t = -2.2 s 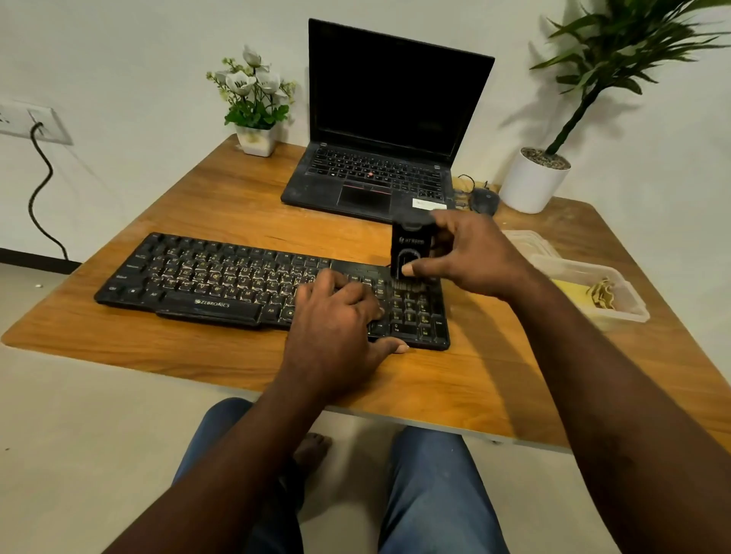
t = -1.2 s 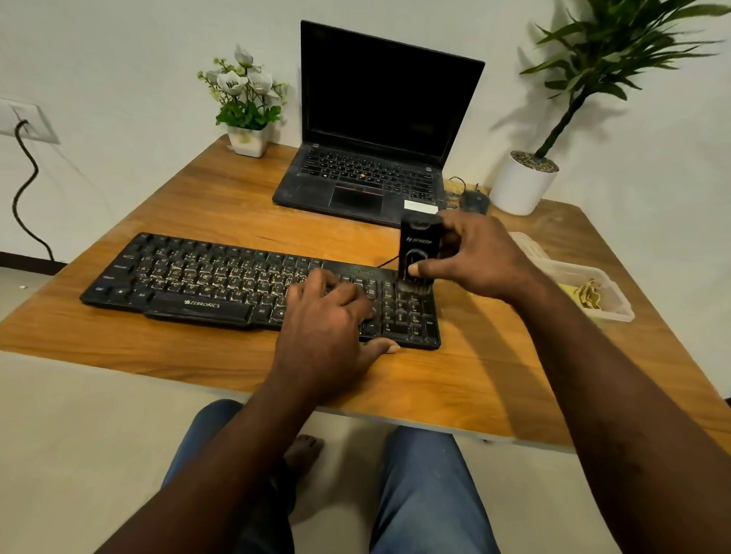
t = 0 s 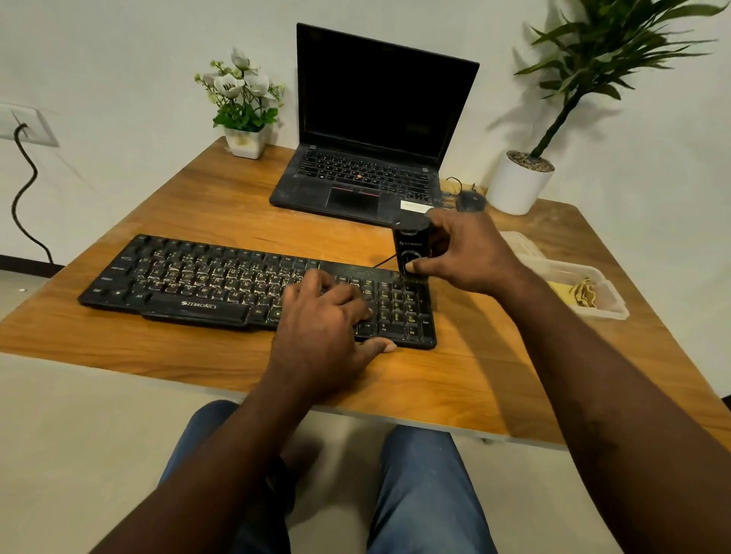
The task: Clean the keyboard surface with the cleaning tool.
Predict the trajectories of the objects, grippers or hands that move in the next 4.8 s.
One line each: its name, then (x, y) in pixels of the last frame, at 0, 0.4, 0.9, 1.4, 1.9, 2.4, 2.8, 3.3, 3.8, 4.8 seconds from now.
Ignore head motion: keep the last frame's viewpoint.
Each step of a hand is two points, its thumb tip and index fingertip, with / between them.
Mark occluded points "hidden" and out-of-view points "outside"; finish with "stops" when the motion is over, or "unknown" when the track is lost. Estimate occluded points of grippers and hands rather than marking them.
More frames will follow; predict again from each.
black keyboard cleaning brush: (412, 244) (406, 264) (422, 259) (392, 268) (389, 284) (430, 274) (426, 288) (403, 290) (398, 294) (442, 293)
right hand: (410, 267)/(411, 232) (405, 286)/(403, 253) (422, 284)/(420, 249) (389, 288)/(393, 260) (387, 299)/(391, 272) (422, 298)/(434, 271) (419, 310)/(430, 284) (400, 308)/(408, 284) (393, 314)/(403, 285) (435, 319)/(444, 290)

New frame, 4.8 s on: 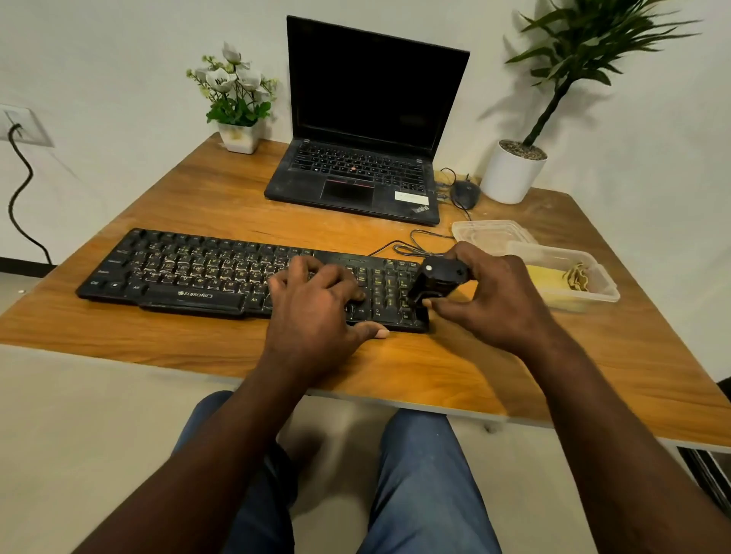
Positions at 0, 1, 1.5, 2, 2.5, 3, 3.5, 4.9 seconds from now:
black keyboard cleaning brush: (436, 279) (428, 293) (383, 245) (371, 226) (346, 239) (346, 223) (326, 241) (329, 230)
left hand: (388, 323)/(361, 285) (388, 325)/(358, 287) (333, 318)/(308, 283) (340, 322)/(312, 277) (345, 320)/(326, 287) (346, 309)/(326, 268) (347, 311)/(308, 283) (316, 310)/(290, 304)
right hand: (429, 304)/(438, 275) (423, 318)/(429, 289) (379, 270)/(380, 232) (365, 248)/(367, 208) (344, 262)/(345, 223) (342, 244)/(346, 207) (328, 257)/(323, 226) (327, 248)/(331, 213)

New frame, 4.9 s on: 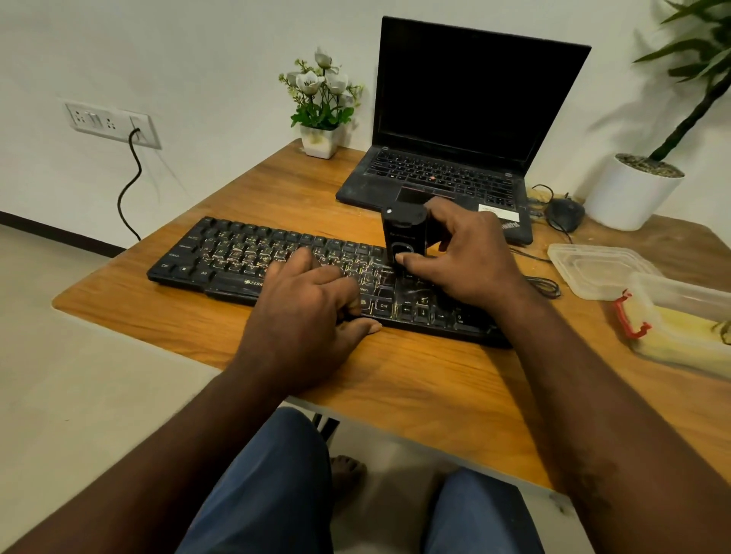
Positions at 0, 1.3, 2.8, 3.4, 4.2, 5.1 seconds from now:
black keyboard cleaning brush: (405, 235) (408, 263) (420, 264) (449, 278) (444, 252) (460, 251)
right hand: (401, 256)/(410, 216) (405, 293)/(400, 241) (419, 296)/(412, 243) (446, 311)/(439, 262) (440, 276)/(441, 233) (454, 279)/(455, 237)

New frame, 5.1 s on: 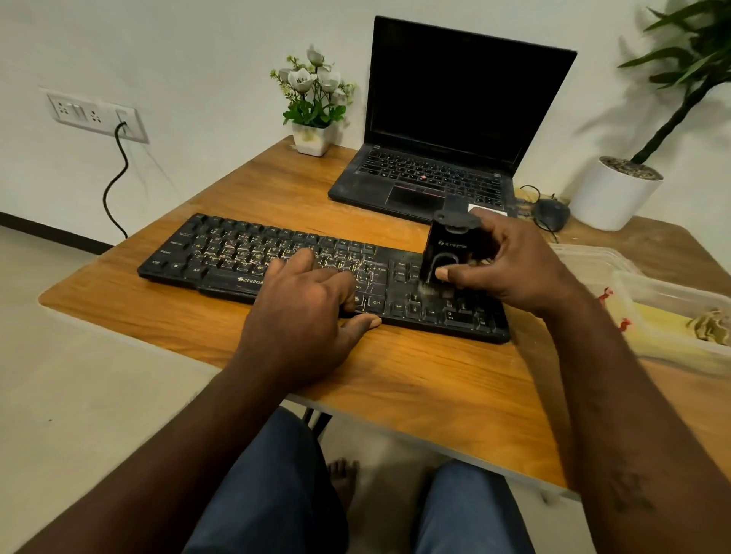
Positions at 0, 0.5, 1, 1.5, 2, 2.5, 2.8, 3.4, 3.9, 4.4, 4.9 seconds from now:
black keyboard cleaning brush: (449, 249) (430, 263) (406, 270) (400, 272) (423, 257) (454, 259) (406, 264) (418, 246) (444, 226) (441, 221) (447, 248)
right hand: (443, 275)/(444, 235) (427, 288)/(428, 249) (404, 296)/(401, 260) (397, 296)/(400, 264) (418, 283)/(421, 243) (450, 286)/(448, 243) (405, 292)/(401, 250) (408, 272)/(415, 228) (432, 249)/(445, 211) (428, 241)/(445, 205) (446, 274)/(445, 240)

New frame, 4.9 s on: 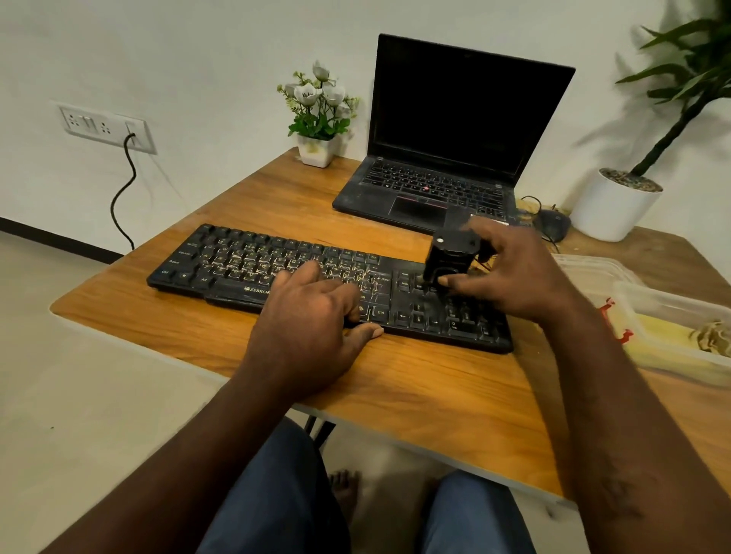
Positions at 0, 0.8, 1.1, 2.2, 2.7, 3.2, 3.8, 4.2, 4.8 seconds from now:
black keyboard cleaning brush: (450, 258) (462, 234) (406, 235) (426, 256) (430, 234) (445, 263) (444, 267) (459, 270) (437, 298)
right hand: (450, 284)/(448, 250) (450, 255)/(466, 218) (399, 257)/(408, 219) (427, 280)/(425, 244) (426, 254)/(432, 222) (446, 287)/(445, 255) (441, 289)/(441, 253) (455, 295)/(455, 257) (439, 322)/(428, 274)

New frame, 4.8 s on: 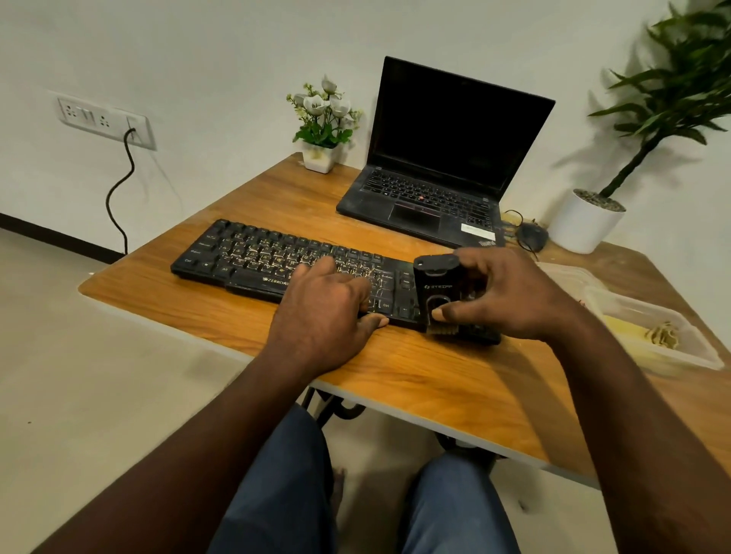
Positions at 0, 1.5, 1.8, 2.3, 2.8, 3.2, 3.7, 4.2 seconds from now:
black keyboard cleaning brush: (440, 292) (444, 296) (501, 315) (490, 305) (443, 290) (484, 294) (515, 291) (512, 294)
black external keyboard: (331, 278) (331, 278) (331, 278) (331, 278) (331, 278) (332, 279) (349, 281) (404, 298)
left hand: (392, 314)/(361, 307) (389, 314)/(363, 307) (391, 313)/(361, 309) (392, 313)/(364, 310) (392, 314)/(362, 311) (391, 314)/(364, 309) (416, 316)/(388, 310) (464, 335)/(449, 315)
right hand: (441, 313)/(432, 272) (439, 323)/(443, 283) (492, 338)/(503, 300) (477, 327)/(494, 290) (445, 307)/(447, 274) (477, 314)/(491, 275) (499, 302)/(527, 278) (494, 306)/(525, 278)

